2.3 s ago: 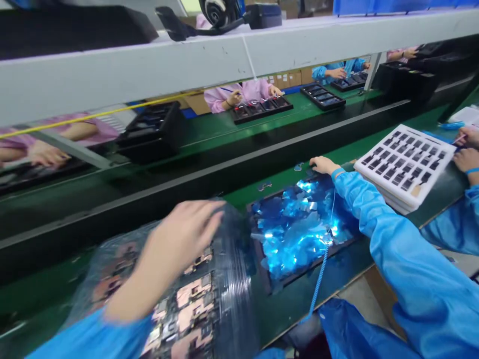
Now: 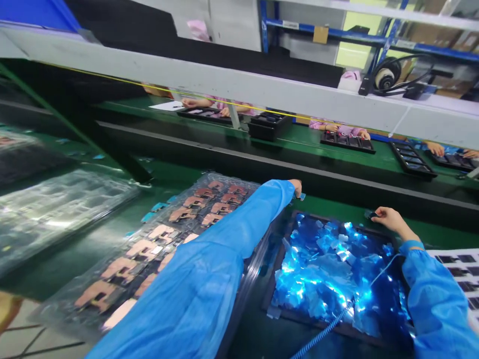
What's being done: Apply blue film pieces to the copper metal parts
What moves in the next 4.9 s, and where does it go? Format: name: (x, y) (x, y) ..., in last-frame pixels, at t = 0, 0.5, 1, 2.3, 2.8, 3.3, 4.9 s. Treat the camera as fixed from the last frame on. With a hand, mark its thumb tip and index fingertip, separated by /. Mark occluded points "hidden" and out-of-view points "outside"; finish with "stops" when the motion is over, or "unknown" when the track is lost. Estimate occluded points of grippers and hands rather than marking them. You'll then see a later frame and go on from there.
copper part with blue film: hidden (313, 198) hidden (70, 255) (46, 259) (64, 273) (64, 273)
copper part with blue film: (370, 214) (364, 216) (342, 208) outside (40, 274) (100, 274) hidden
right hand: (369, 219)/(377, 219) (366, 220)/(369, 220) (347, 213)/(356, 213) outside/(36, 283) (44, 283)/(54, 272) (93, 283)/(100, 278) (338, 215)/(337, 212)

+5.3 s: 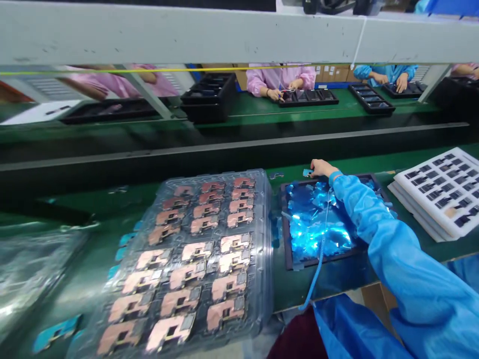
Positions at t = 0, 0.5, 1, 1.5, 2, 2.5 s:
copper part with blue film: (308, 173) (296, 208) (309, 273) (313, 272) (313, 265) (308, 263)
right hand: (306, 173)/(309, 169) (307, 207)/(306, 204) (325, 271)/(323, 279) (323, 265)/(324, 279) (321, 262)/(319, 265) (336, 278)/(332, 283)

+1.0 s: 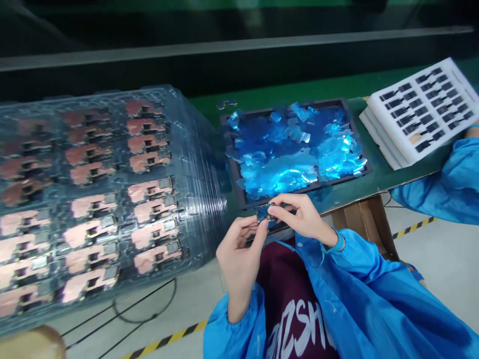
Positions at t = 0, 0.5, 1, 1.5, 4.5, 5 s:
copper part with blue film: (263, 212) (270, 211) (269, 205) (264, 203) (117, 258) (117, 258)
left hand: (266, 222)/(260, 222) (269, 221)/(264, 220) (266, 216)/(261, 206) (250, 210)/(253, 199) outside unknown
right hand: (264, 209)/(268, 216) (267, 203)/(273, 216) (264, 201)/(261, 204) (277, 214)/(269, 220) (228, 232)/(234, 224) (247, 221)/(250, 213)

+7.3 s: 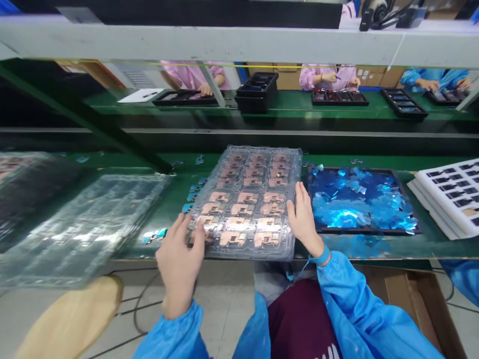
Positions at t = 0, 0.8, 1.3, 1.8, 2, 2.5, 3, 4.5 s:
copper part with blue film: hidden (362, 162) (362, 162) (362, 162) (362, 162) (366, 162) (385, 179) (352, 212)
right hand: (290, 202)/(295, 182) (313, 218)/(318, 194) (384, 248)/(385, 236) (386, 251)/(380, 244) (400, 246)/(395, 238) (404, 243)/(400, 230) (409, 195)/(413, 185) (370, 225)/(362, 224)

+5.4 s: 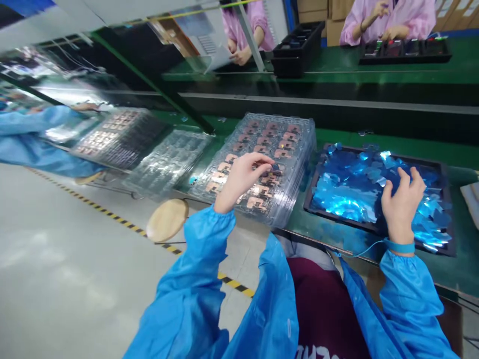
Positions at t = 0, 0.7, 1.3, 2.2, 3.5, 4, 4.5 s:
copper part with blue film: hidden (379, 148) (403, 175) (376, 205) (327, 186) (284, 150) (282, 152)
left hand: (272, 165)/(274, 165) (377, 150)/(381, 148) (400, 179)/(393, 175) (377, 206)/(375, 200) (326, 179)/(323, 179) (284, 149)/(285, 149) (388, 138)/(387, 138)
right hand: (389, 184)/(397, 170) (405, 195)/(409, 178) (402, 182)/(407, 174) (385, 205)/(375, 199) (399, 188)/(401, 179) (402, 191)/(407, 179) (410, 195)/(413, 183)

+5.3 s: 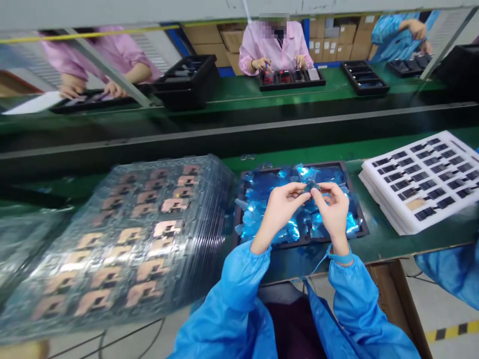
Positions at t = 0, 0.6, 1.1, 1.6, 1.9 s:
copper part with blue film: (311, 187) (294, 213) (277, 205) (203, 224) (154, 251)
left hand: (312, 195)/(310, 190) (295, 218)/(296, 208) (272, 210)/(272, 202) (184, 230)/(189, 219) (150, 240)/(155, 241)
right hand: (313, 190)/(315, 187) (300, 208)/(293, 206) (292, 229)/(280, 229) (307, 195)/(305, 188) (308, 195)/(305, 185)

